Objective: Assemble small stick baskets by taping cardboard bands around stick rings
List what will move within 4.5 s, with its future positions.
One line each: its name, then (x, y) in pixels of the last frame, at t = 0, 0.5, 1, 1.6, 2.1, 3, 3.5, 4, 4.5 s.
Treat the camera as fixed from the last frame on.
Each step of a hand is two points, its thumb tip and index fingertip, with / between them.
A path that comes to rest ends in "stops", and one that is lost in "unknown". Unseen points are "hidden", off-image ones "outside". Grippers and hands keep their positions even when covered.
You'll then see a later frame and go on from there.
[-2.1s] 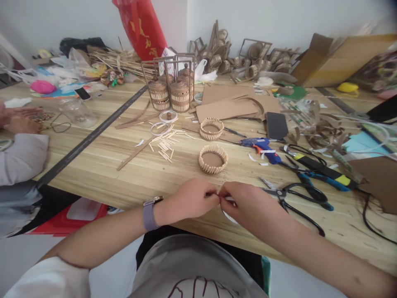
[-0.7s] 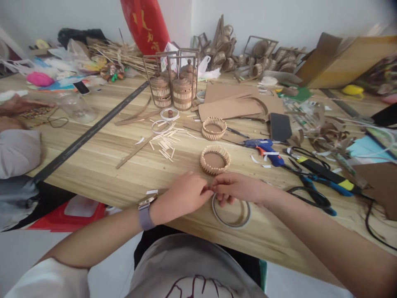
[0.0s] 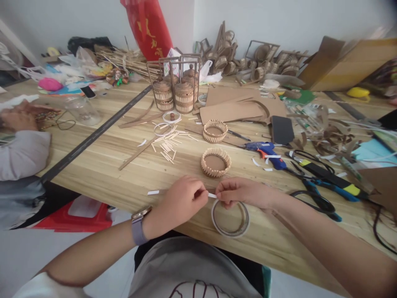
brown cardboard strip with tape pieces: (203, 195) (200, 192) (193, 200) (192, 200) (191, 200) (191, 201) (171, 196) (173, 198) (169, 198)
roll of white double-sided tape: (230, 216) (241, 217) (250, 224) (245, 226) (244, 226) (243, 225) (244, 224) (244, 231) (230, 214)
left hand: (204, 192)/(202, 200) (197, 192)/(203, 188) (205, 228)/(211, 214) (204, 229)/(210, 214) (203, 230)/(210, 215) (205, 231)/(212, 215) (215, 202)/(213, 206) (217, 204)/(215, 210) (208, 193)/(204, 205)
right hand: (215, 200)/(218, 200) (221, 200)/(223, 202) (227, 210)/(233, 211) (221, 201)/(226, 210) (220, 201)/(225, 211) (222, 199)/(223, 207) (223, 198)/(223, 209) (224, 200)/(221, 213) (224, 197)/(215, 196)

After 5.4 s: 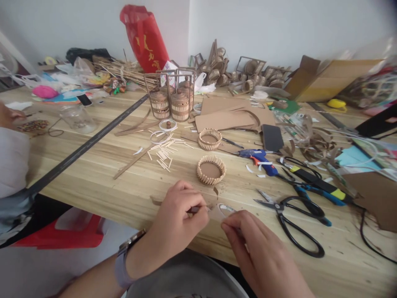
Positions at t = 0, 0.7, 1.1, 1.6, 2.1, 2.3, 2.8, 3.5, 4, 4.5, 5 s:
brown cardboard strip with tape pieces: (194, 209) (187, 201) (193, 208) (199, 216) (185, 205) stops
roll of white double-sided tape: (228, 211) (269, 202) (229, 217) (227, 214) (230, 210) (255, 203) (257, 245) (257, 247) (260, 247) (264, 249) (271, 257)
left hand: (200, 206)/(198, 222) (195, 198)/(193, 212) (200, 213)/(199, 225) (195, 212)/(195, 213) (205, 232)/(211, 217) (206, 234)/(211, 217) (207, 234)/(210, 223) (208, 235)/(213, 216) (206, 233)/(211, 222) (204, 234)/(211, 223) (204, 234)/(208, 226)
right hand: (228, 228)/(227, 239) (268, 211)/(272, 201) (230, 222)/(228, 207) (225, 217)/(218, 203) (228, 210)/(221, 198) (242, 196)/(240, 197) (219, 217)/(228, 224) (222, 218)/(229, 229) (226, 214)/(231, 229) (231, 220)/(228, 228) (234, 221)/(230, 221)

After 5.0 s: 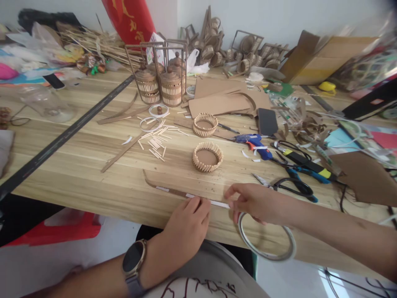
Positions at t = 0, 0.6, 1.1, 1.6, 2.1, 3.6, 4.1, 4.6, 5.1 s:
brown cardboard strip with tape pieces: (183, 194) (183, 194) (183, 193) (194, 184) (172, 189) (193, 156) (212, 165) (221, 169) (222, 165)
roll of white double-sided tape: (266, 234) (268, 235) (266, 234) (255, 212) (258, 179) (293, 179) (267, 162) stops
left hand: (202, 219)/(206, 211) (200, 219)/(207, 211) (202, 218)/(207, 209) (202, 180)/(206, 183) (226, 196)/(226, 203) (195, 156)/(194, 166) (215, 167)/(227, 155) (213, 170)/(224, 161) (203, 132)/(208, 135)
right hand: (231, 205)/(227, 205) (232, 204)/(243, 214) (236, 204)/(240, 213) (243, 195)/(245, 203) (242, 194)/(240, 201) (284, 190)/(283, 188) (249, 172)/(244, 174) (256, 154)/(255, 164) (255, 188)/(259, 195)

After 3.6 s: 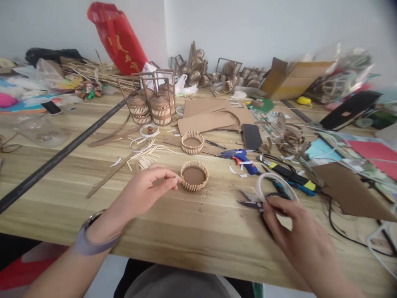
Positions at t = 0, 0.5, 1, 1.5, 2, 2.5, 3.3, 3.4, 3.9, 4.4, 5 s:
brown cardboard strip with tape pieces: (175, 178) (194, 186) (204, 190) (206, 184) (204, 179) (191, 167) (178, 158) (177, 157) (179, 158) (181, 159) (185, 158)
roll of white double-sided tape: (277, 195) (252, 178) stops
black-handled scissors: (265, 209) (265, 209) (265, 209) (265, 209) (265, 209) (271, 213) (201, 185) (201, 185) (201, 187) (202, 189) (205, 190)
left hand: (176, 178)/(177, 188) (197, 189)/(208, 175) (196, 192)/(207, 181) (180, 158)/(186, 159) (211, 199)/(214, 192) (198, 181)/(201, 174) (187, 169)/(185, 151) (187, 170)/(183, 150) (190, 176)/(186, 152) (190, 177)/(189, 153) (187, 173)/(180, 158)
right hand: (266, 209)/(265, 206) (231, 191)/(228, 193) (234, 174)/(236, 183) (238, 209)/(243, 215) (213, 205)/(214, 212) (276, 222)/(275, 201) (191, 195)/(196, 178) (191, 198)/(196, 180) (193, 210)/(197, 188) (191, 209)/(196, 191) (194, 205)/(198, 191)

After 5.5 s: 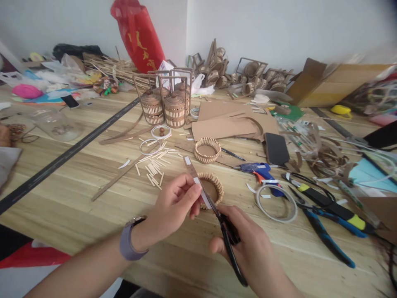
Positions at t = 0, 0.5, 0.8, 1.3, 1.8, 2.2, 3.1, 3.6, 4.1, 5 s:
brown cardboard strip with tape pieces: (196, 180) (200, 182) (199, 182) (201, 186) (202, 185) (208, 192) (216, 208) stops
black-handled scissors: (223, 223) (226, 225) (226, 224) (226, 224) (230, 223) (258, 217) (285, 236) stops
left hand: (203, 183)/(196, 196) (207, 190)/(201, 203) (207, 191)/(200, 203) (211, 198)/(204, 208) (211, 197)/(204, 207) (215, 209)/(208, 218) (210, 212)/(217, 206) (208, 213)/(220, 211) (208, 212)/(213, 221) (206, 207)/(212, 212)
right hand: (204, 234)/(212, 213) (206, 236)/(214, 215) (205, 236)/(211, 215) (205, 239)/(213, 218) (213, 239)/(216, 211) (257, 221)/(251, 203) (217, 210)/(214, 214) stops

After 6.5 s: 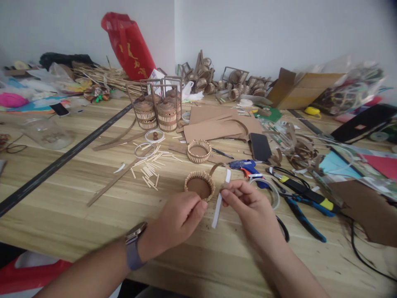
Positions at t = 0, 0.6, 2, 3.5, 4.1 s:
brown cardboard strip with tape pieces: (223, 187) (234, 185) (220, 189) (215, 186) (215, 185)
left hand: (204, 202)/(201, 218) (210, 208)/(206, 216) (203, 204)/(205, 205) (203, 210)/(202, 213) (202, 211)/(202, 217)
right hand: (220, 190)/(223, 192) (209, 199)/(215, 210) (211, 202)/(208, 209) (210, 203)/(207, 205) (211, 203)/(207, 206)

